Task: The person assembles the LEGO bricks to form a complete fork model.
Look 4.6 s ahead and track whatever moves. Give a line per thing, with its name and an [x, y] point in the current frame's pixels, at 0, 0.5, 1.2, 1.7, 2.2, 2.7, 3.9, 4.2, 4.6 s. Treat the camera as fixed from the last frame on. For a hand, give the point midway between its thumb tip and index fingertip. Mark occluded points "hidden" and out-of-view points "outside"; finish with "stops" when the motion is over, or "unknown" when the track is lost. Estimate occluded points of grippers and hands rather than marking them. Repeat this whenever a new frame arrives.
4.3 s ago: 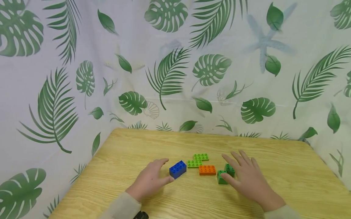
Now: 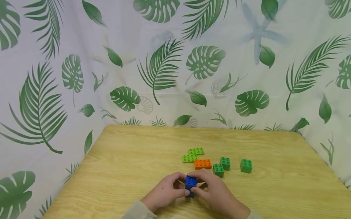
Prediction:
blue square brick: [190, 193] [189, 192] [189, 192] [190, 193] [190, 193] [190, 192] [170, 180] [151, 170] [139, 162]
blue square brick: [191, 183] [191, 183] [190, 183] [190, 183] [190, 182] [190, 183] [169, 171] [150, 162] [137, 155]
left hand: [194, 178] [194, 171] [194, 175] [195, 175] [194, 175] [194, 175] [176, 167] [159, 159] [146, 152]
right hand: [193, 175] [194, 174] [194, 174] [194, 175] [194, 175] [193, 176] [205, 183] [210, 183] [210, 185]

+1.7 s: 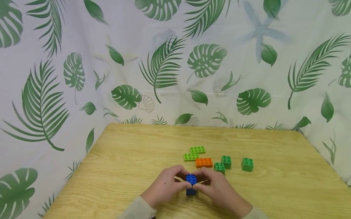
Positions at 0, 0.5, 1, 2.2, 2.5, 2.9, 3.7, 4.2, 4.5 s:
blue square brick: [191, 190] [191, 191] [191, 190] [171, 178] [153, 168] [140, 160] stops
blue square brick: [191, 181] [191, 180] [191, 181] [170, 170] [151, 160] [138, 153] stops
left hand: [196, 173] [195, 173] [195, 173] [177, 166] [160, 157] [147, 150] [147, 142] [171, 147] [187, 155]
right hand: [195, 173] [195, 174] [194, 174] [206, 181] [211, 181] [211, 183] [210, 183] [196, 174] [194, 164]

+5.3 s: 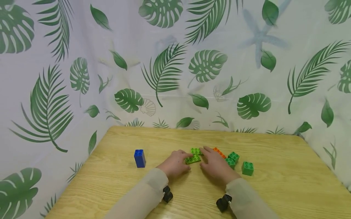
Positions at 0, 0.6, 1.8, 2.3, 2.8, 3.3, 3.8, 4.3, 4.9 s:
lime green flat plate: [192, 159] [188, 164] [183, 191] stops
lime green flat plate: [197, 151] [201, 158] [207, 191] [205, 196] [204, 196] stops
left hand: [196, 157] [191, 162] [188, 183] [189, 186] [189, 187] [189, 186] [188, 184] [185, 183] [184, 183]
right hand: [203, 151] [205, 156] [210, 185] [208, 189] [206, 188] [206, 188] [207, 186] [221, 173] [250, 160]

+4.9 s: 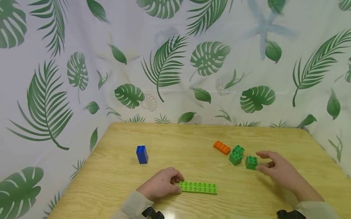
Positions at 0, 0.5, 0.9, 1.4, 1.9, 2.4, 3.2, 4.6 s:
green square brick: [251, 162] [251, 163] [251, 164] [252, 165] [243, 163] [220, 181] [213, 185] [213, 186]
right hand: [254, 155] [248, 156] [248, 158] [249, 158] [240, 156] [220, 172] [213, 178] [212, 178]

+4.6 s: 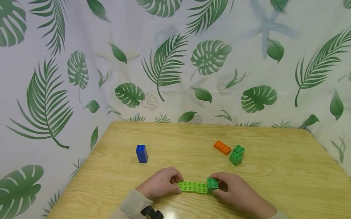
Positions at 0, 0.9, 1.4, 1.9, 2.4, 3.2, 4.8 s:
green square brick: [236, 158] [236, 158] [236, 158] [236, 158] [236, 158] [236, 163] [209, 171]
right hand: [212, 178] [213, 174] [223, 164] [233, 154] [233, 152] [233, 155] [209, 163]

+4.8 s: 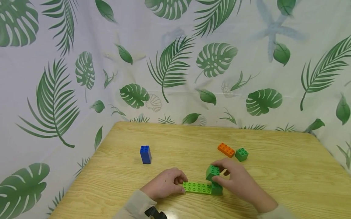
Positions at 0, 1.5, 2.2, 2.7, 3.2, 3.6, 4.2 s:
green square brick: [213, 173] [203, 184] stops
right hand: [213, 165] [203, 177] [203, 178] [202, 177] [206, 173] [213, 165] [234, 151]

